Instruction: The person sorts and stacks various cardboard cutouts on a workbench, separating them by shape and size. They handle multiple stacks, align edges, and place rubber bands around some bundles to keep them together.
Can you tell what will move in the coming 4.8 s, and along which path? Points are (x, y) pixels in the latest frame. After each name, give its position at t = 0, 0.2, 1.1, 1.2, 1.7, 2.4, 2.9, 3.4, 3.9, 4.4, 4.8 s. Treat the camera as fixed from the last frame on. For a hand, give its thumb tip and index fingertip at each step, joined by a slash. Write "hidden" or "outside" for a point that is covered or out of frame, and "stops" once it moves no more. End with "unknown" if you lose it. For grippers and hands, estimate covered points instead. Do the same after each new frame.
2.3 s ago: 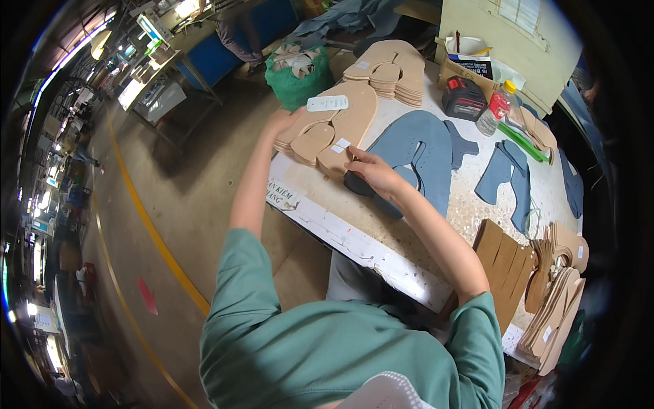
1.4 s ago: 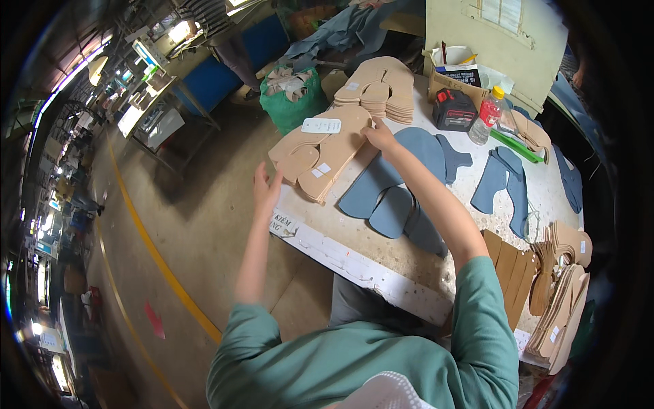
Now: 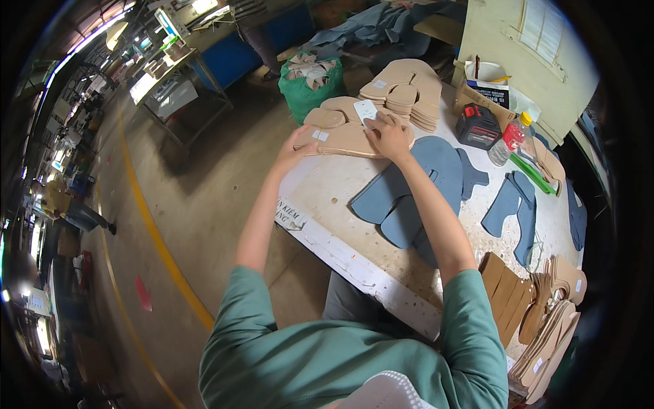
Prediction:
stack of tan U-shaped cutouts: (353, 130) (353, 131) (361, 131) (361, 131) (364, 132) (357, 131) (347, 107) (488, 268) (455, 278) (413, 264) (411, 267)
white paper tag: (366, 110) (366, 112) (384, 187) (383, 204) (380, 199) stops
small stack of tan tongue cutouts: (324, 119) (324, 117) (325, 118) (326, 118) (293, 111) (268, 122) (276, 117) (334, 134) stops
left hand: (316, 147)/(310, 127) (305, 129)/(307, 125) (312, 113)/(312, 112) (314, 111)/(313, 108) (278, 113)/(285, 111) (260, 128)/(267, 120) (264, 122)/(272, 116) (334, 119)/(326, 103) (342, 284)/(396, 310) (363, 308)/(376, 293) (360, 308)/(372, 294)
right hand: (368, 134)/(368, 120) (368, 134)/(369, 123) (404, 185)/(395, 176) (402, 200)/(394, 192) (401, 134)/(413, 133) (387, 122)/(389, 122) (349, 87)/(360, 57) (514, 309)/(531, 223) (488, 248)/(481, 207) (460, 207)/(455, 199) (447, 219)/(442, 207)

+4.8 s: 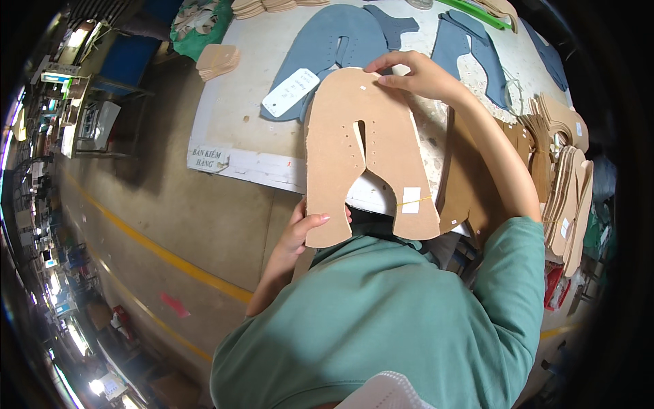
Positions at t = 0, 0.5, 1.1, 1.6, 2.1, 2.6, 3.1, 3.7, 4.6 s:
stack of tan U-shaped cutouts: (363, 148) (367, 155) (364, 161) (366, 157) (364, 153) (348, 126) outside outside outside
white paper tag: (290, 92) (290, 92) (290, 92) (290, 92) (290, 92) (290, 92) (290, 92) (290, 92) (311, 65)
small stack of tan tongue cutouts: (218, 60) (218, 60) (218, 60) (218, 60) (218, 60) (218, 60) (218, 60) (218, 60) (250, 1)
left hand: (326, 217)/(338, 196) (305, 199)/(338, 190) (331, 209)/(333, 187) (303, 198)/(331, 185) (320, 219)/(322, 200) (288, 202)/(288, 162) outside (224, 26)/(215, 26) (232, 8)/(239, 12)
right hand: (381, 79)/(371, 70) (391, 114)/(401, 106) (489, 208)/(495, 191) (403, 91)/(391, 70) (417, 169)/(435, 165) (429, 136)/(410, 93) unknown

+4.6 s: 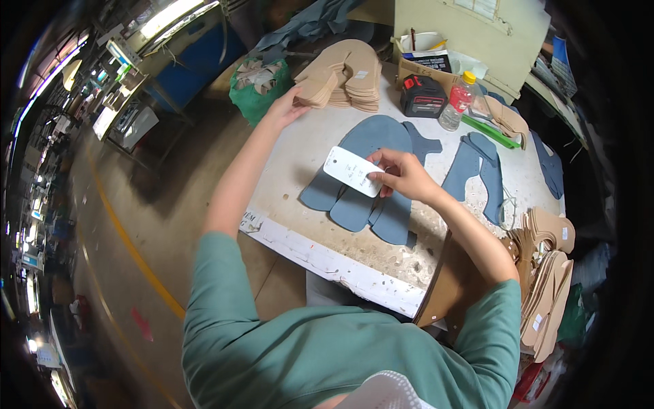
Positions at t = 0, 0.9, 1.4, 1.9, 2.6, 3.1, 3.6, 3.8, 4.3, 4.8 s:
white paper tag: (354, 171) (376, 160) (343, 66) stops
small stack of tan tongue cutouts: (316, 89) (332, 85) stops
blue U-shaped cutout with tongue piece: (368, 179) (368, 179) (368, 179) (368, 179) (366, 174) (299, 154) stops
dark blue T-shaped cutout: (422, 144) (422, 144) (422, 144) (422, 144) (422, 144) (422, 144) (419, 142) (408, 144) (367, 204) (248, 200)
left hand: (299, 87)/(302, 92) (370, 134)/(368, 139) (317, 47)/(308, 52) (310, 189)/(307, 162) (318, 179)/(300, 169) (254, 160)/(245, 155) (274, 167)/(273, 162) (322, 160)/(323, 154) (372, 192)/(372, 174) (230, 204)/(227, 202)
right hand: (369, 176)/(364, 166) (402, 169)/(399, 149) (407, 176)/(401, 168) (405, 191)/(409, 170) (385, 195)/(395, 171) (316, 181)/(319, 162) (428, 142)/(443, 136) (417, 142)/(429, 137) (402, 199)/(400, 178) (517, 256)/(517, 243)

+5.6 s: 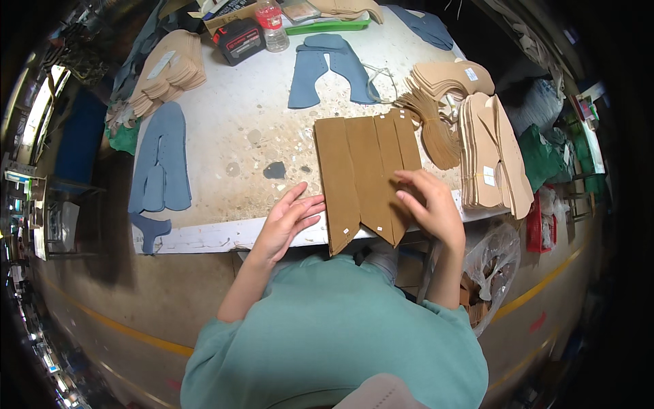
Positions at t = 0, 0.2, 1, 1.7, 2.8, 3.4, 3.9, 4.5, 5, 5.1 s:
stack of wide brown strips: (338, 182) (338, 179) (223, 170) (211, 167) (236, 103) (231, 109) stops
stack of wide brown strips: (371, 179) (367, 169) (327, 158) (287, 176) (263, 96) stops
stack of narrow brown strips: (391, 158) (391, 158) (391, 158) (391, 158) (391, 158) (391, 158) (391, 172) (329, 201) (198, 222) (201, 210)
stack of narrow brown strips: (409, 151) (409, 151) (409, 151) (409, 151) (409, 151) (409, 151) (411, 170) (389, 182) (256, 217) (247, 213)
left hand: (305, 202)/(304, 185) (330, 200)/(321, 180) (224, 183)/(212, 162) (225, 201)/(216, 182) (238, 127)/(236, 109) (366, 196)/(364, 181) (394, 194)/(384, 163) (335, 218)/(346, 194) (209, 240)/(207, 210) (210, 227)/(209, 198)
right hand: (403, 194)/(401, 174) (381, 223)/(377, 182) (341, 208)/(328, 174) (297, 180)/(301, 145) (263, 86)/(265, 74) (422, 159)/(421, 148) (417, 174)/(428, 159) (396, 184)/(397, 157) (274, 227)/(256, 198) (261, 222)/(245, 192)

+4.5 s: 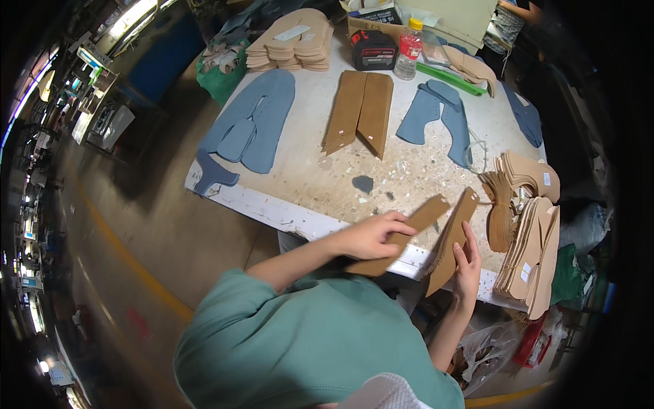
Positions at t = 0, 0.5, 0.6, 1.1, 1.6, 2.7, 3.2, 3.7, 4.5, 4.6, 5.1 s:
blue U-shaped cutout with tongue piece: (252, 121) (252, 121) (252, 121) (252, 121) (256, 122) (243, 123) (238, 120) stops
stack of narrow brown strips: (404, 233) (275, 191) (282, 182) (279, 179) (279, 179) (279, 179) (279, 179) (282, 178) (284, 172) (284, 172) (282, 148)
stack of narrow brown strips: (453, 240) (331, 215) (323, 207) (327, 209) (327, 209) (327, 209) (327, 209) (327, 209) (324, 206) (324, 207) (312, 163)
left hand: (392, 249)/(410, 233) (268, 212)/(281, 185) (276, 201)/(288, 175) (219, 184)/(202, 171) (219, 192)/(206, 186) (217, 194)/(202, 189) (215, 189)/(198, 183) (272, 220)/(269, 209) (277, 219)/(277, 199) (277, 221)/(279, 202) (276, 191)/(279, 173)
right hand: (452, 245)/(462, 222) (338, 230)/(333, 198) (328, 221)/(326, 187) (343, 203)/(340, 178) (293, 102)/(298, 91) (283, 97)/(282, 87) (276, 127)/(280, 124) (366, 250)/(361, 222) (331, 260)/(340, 224) (331, 258)/(336, 224) (314, 197)/(317, 168)

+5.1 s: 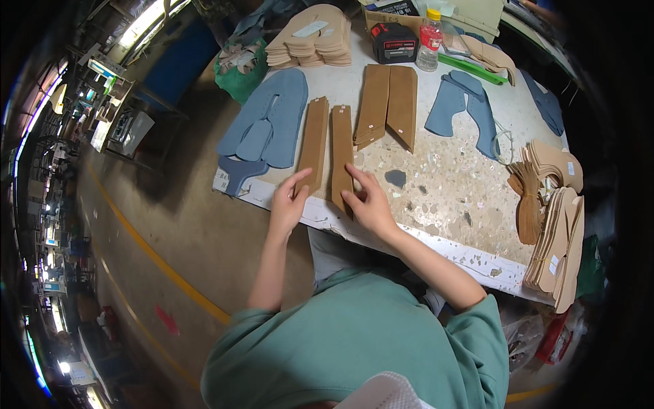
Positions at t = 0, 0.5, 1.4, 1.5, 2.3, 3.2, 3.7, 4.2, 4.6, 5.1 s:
stack of wide brown strips: (402, 106) (402, 106) (402, 106) (402, 106) (402, 106) (401, 94) (394, 90) (396, 104) stops
stack of narrow brown strips: (312, 145) (320, 105) (317, 116) (315, 116) (312, 115) (325, 98) (329, 97) stops
stack of narrow brown strips: (342, 158) (339, 116) (340, 113) (337, 113) (333, 114) (341, 109) (346, 103) stops
bundle of small brown curved cutouts: (527, 202) (527, 202) (527, 202) (527, 202) (527, 202) (527, 202) (527, 202) (525, 183) (525, 182) (416, 192)
left hand: (307, 188)/(309, 170) (309, 136)/(311, 121) (334, 75)/(338, 71) (347, 75)/(352, 70) (351, 70)/(354, 68) (341, 157)/(326, 114) (341, 142)/(335, 111) (359, 288)/(345, 284) (357, 279)/(363, 277) (426, 216)/(430, 203)
right hand: (346, 193)/(348, 164) (329, 158)/(334, 137) (384, 173)/(378, 166) (384, 177)/(377, 171) (378, 180)/(372, 172) (390, 105)/(405, 88) (379, 102)/(394, 87) (514, 168)/(523, 153) (522, 190)/(537, 169) (422, 211)/(432, 161)

